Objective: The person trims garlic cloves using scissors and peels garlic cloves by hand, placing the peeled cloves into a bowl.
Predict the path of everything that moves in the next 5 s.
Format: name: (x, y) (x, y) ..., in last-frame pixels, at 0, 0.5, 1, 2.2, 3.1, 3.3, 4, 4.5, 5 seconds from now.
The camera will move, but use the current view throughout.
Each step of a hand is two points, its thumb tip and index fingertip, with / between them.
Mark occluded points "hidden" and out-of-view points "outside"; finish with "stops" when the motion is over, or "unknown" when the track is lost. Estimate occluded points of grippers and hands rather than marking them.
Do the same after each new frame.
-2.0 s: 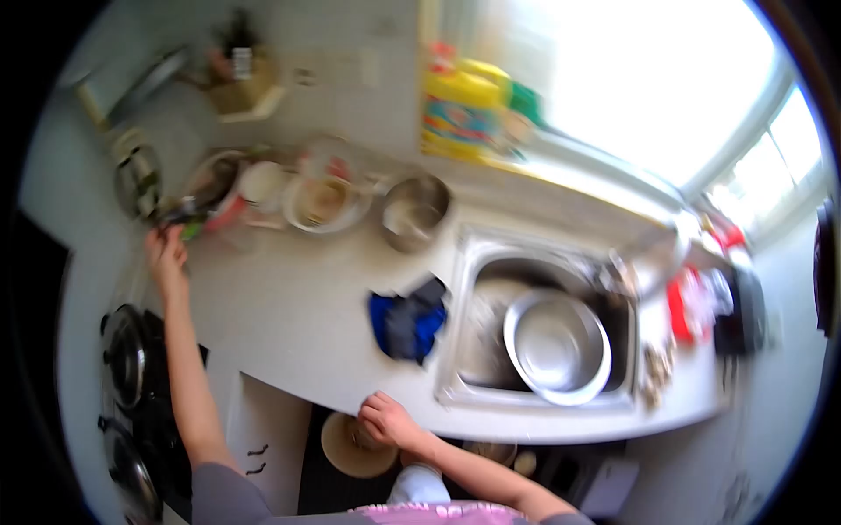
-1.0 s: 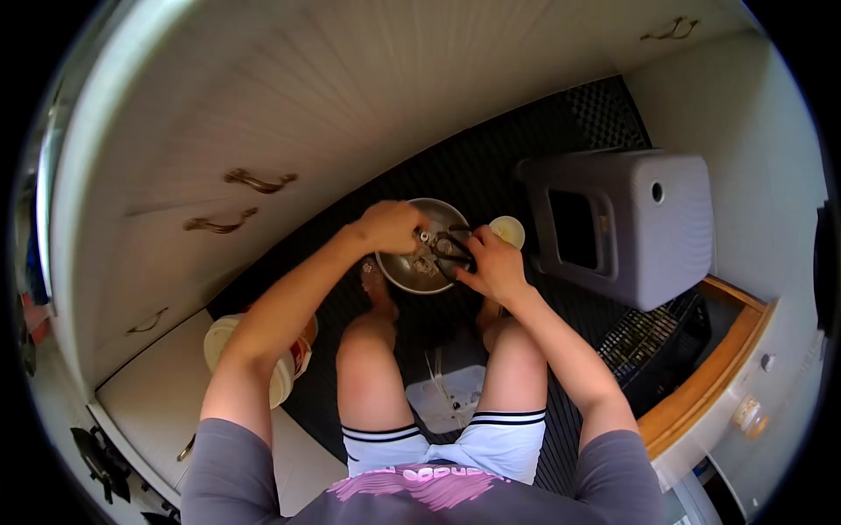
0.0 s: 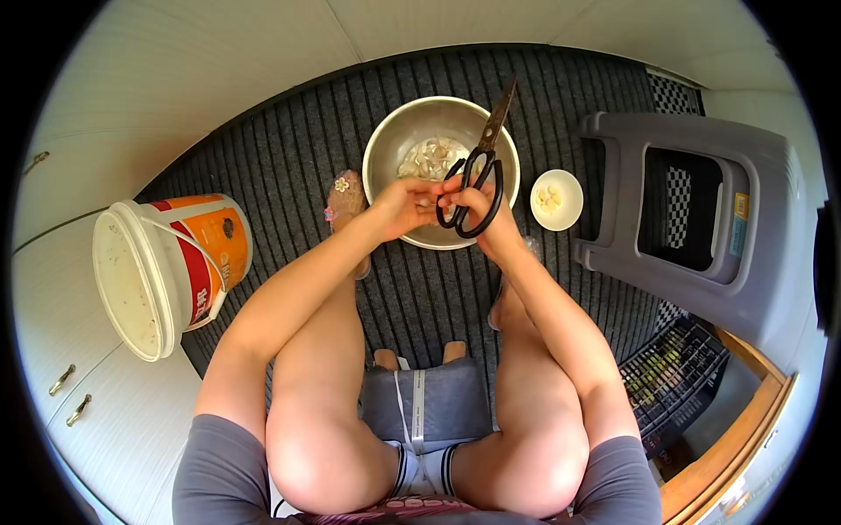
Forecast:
black-handled scissors: (485, 151) (509, 231) (488, 259) (485, 259) (474, 219) stops
garlic clove: (438, 199) (440, 182) (446, 205) (444, 229) (453, 243) (455, 246) (464, 249) (459, 252) (471, 248)
left hand: (427, 180)/(443, 187) (440, 189)/(445, 184) (447, 211)/(448, 219) (444, 233)/(449, 230) (450, 249)/(452, 240) (450, 250)/(453, 244) (459, 251)/(460, 248) (453, 252)/(456, 254) (448, 246)/(452, 247)
right hand: (457, 193)/(448, 186) (491, 254)/(514, 254) (481, 281)/(502, 271) (484, 273)/(505, 276) (459, 255)/(464, 233) (457, 256)/(458, 241) (468, 258)/(467, 242) (465, 261)/(463, 245) (469, 257)/(471, 240)

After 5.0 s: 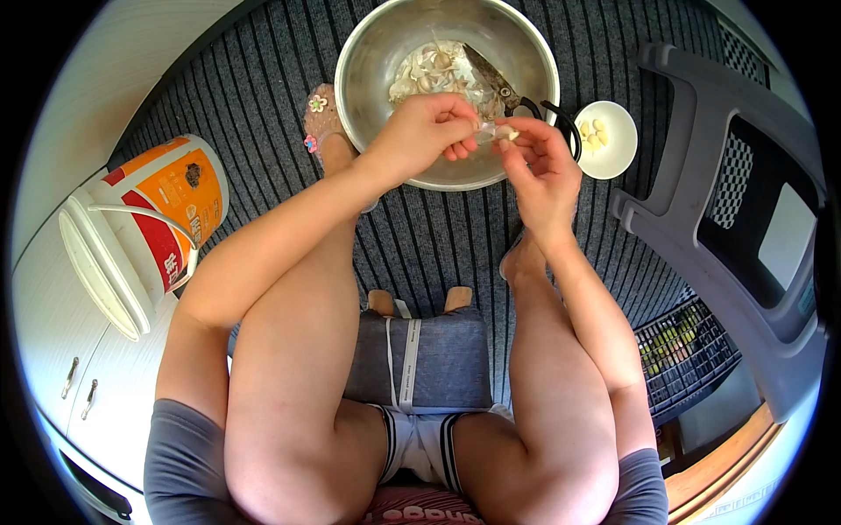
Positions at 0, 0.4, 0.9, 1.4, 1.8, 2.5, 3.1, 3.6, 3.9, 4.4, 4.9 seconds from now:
garlic clove: (506, 133) (521, 118) (480, 128) (476, 126) (475, 128) (470, 132) (480, 132) (484, 128) (481, 134) stops
left hand: (472, 126)/(477, 129) (441, 108)/(446, 117) (471, 120)/(474, 124) (465, 124)/(470, 126) (463, 123)/(463, 125) (465, 119)/(455, 130) (470, 128)/(462, 128) stops
right hand: (502, 145)/(508, 122) (520, 130)/(531, 111) (480, 142)/(485, 122) (480, 136)/(480, 122) (491, 126)/(482, 119) (484, 131)/(473, 124) (477, 140)/(476, 127) (476, 135)/(486, 122) (467, 143)/(483, 131) (463, 149)/(479, 137) (470, 145)/(484, 133)

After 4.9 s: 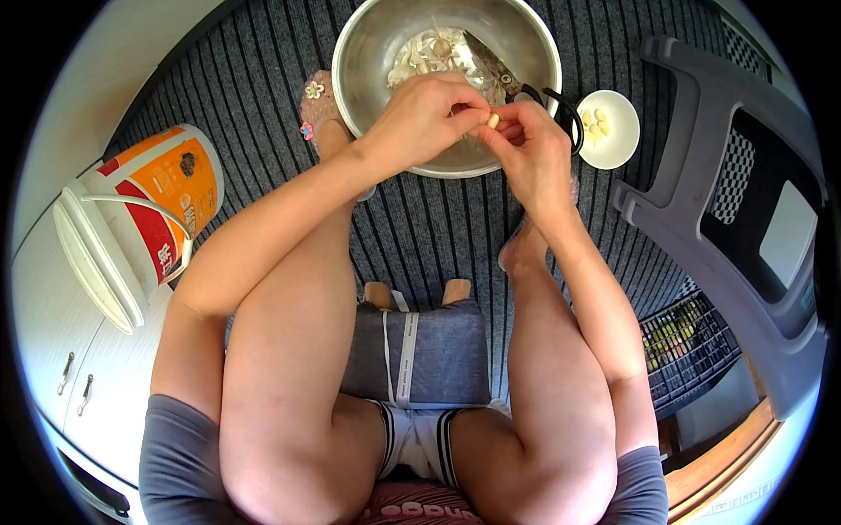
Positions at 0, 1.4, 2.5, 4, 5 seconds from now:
black-handled scissors: (513, 88) (513, 88) (513, 88) (522, 97) (485, 133)
garlic clove: hidden hidden (437, 119) (430, 69) (430, 76)
left hand: (480, 117)/(479, 111) (458, 100)/(464, 96) (429, 130)/(435, 109) (422, 72)/(435, 61) (419, 72)/(435, 65)
right hand: (481, 130)/(496, 117) (584, 107)/(587, 92) (473, 133)/(469, 119) (528, 142)/(541, 127) (463, 171)/(509, 156)

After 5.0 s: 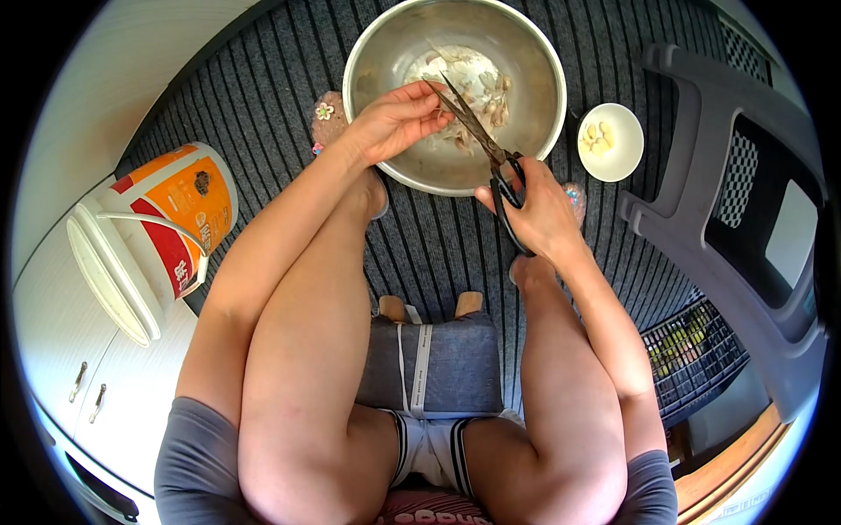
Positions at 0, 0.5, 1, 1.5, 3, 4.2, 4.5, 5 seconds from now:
black-handled scissors: (497, 156) (500, 165) (490, 164) (488, 163) (501, 110) stops
garlic clove: (442, 100) (440, 100) (450, 108) (453, 107) (480, 119) (480, 122) (465, 108) (499, 128)
garlic clove: hidden hidden hidden hidden (490, 118) (499, 137) (506, 135) hidden
left hand: (431, 96)/(446, 88) (434, 100)/(438, 97) (439, 100)/(446, 102) (445, 99)/(450, 102) (470, 120)/(486, 112) (480, 127)/(487, 128) (470, 114)/(472, 112) (490, 128)/(493, 129)
right hand: (477, 193)/(520, 176) (483, 193)/(516, 195) (480, 187)/(511, 202) (477, 179)/(509, 204) (498, 142)/(512, 113) (492, 141)/(492, 129) (518, 128)/(513, 118) (496, 143)/(504, 125)

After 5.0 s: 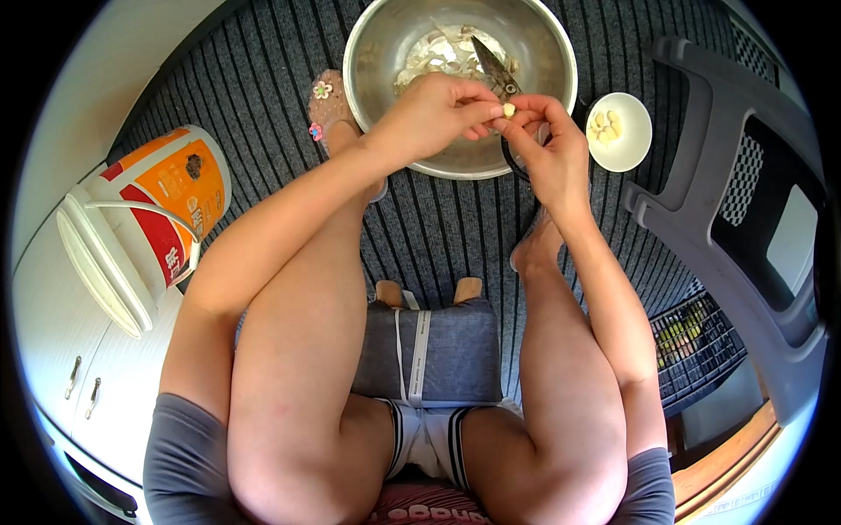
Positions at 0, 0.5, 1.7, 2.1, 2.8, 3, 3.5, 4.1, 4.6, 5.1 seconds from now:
garlic clove: (509, 110) (503, 113) (502, 104) (498, 111) (502, 103) (505, 101) (505, 100) (583, 107) hidden hidden
garlic clove: hidden hidden hidden hidden hidden hidden hidden hidden (551, 111) (521, 123)
left hand: (500, 109)/(501, 111) (486, 103)/(494, 107) (489, 102)/(488, 94) (485, 108)/(483, 100) (486, 98)/(483, 98) (487, 93)/(482, 92) (494, 98)/(494, 101) (459, 69)/(458, 62) (510, 110)/(514, 109) (516, 121)/(517, 109)
right hand: (505, 125)/(514, 107) (494, 125)/(510, 110) (502, 115)/(503, 95) (504, 123)/(503, 100) (505, 105)/(502, 99) (513, 101)/(500, 94) (513, 98)/(508, 98) (590, 110)/(585, 103) (546, 117)/(544, 70) (521, 128)/(531, 67)

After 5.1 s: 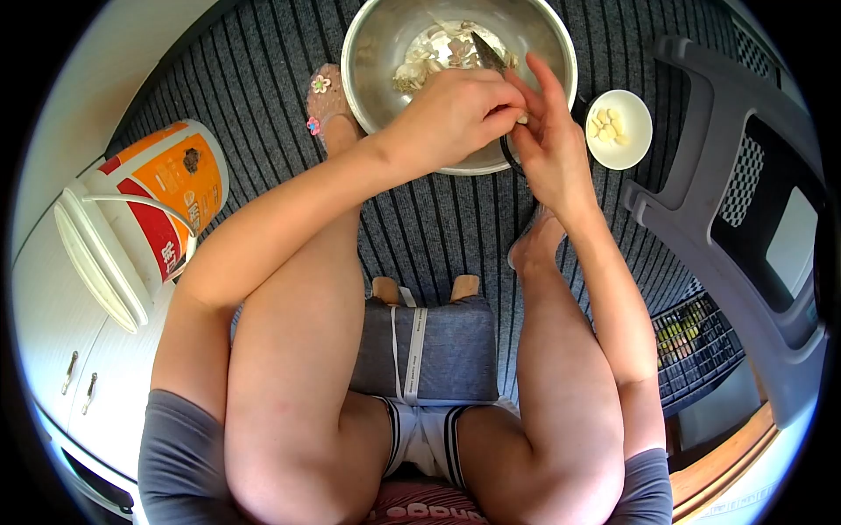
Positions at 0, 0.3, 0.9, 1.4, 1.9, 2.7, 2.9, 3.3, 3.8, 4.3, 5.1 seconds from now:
garlic clove: (522, 118) (516, 116) (524, 105) (506, 100) (504, 107) (501, 101) stops
left hand: (517, 116)/(518, 104) (509, 108)/(509, 106) (495, 86)/(501, 94) (497, 91)/(495, 90) (502, 103)/(498, 107) (493, 99)/(491, 101) (495, 97)/(495, 100) (486, 95)/(486, 95) (486, 98)/(483, 97) (491, 103)/(486, 103) (487, 96)/(482, 95)
right hand: (522, 124)/(532, 62) (513, 125)/(522, 69) (519, 115)/(522, 94) (516, 107)/(513, 96) (506, 116)/(513, 105) (506, 110)/(509, 98) (502, 112)/(509, 100) (505, 108)/(504, 97) (504, 107)/(498, 98) (500, 118)/(500, 110) (523, 97)/(514, 91)

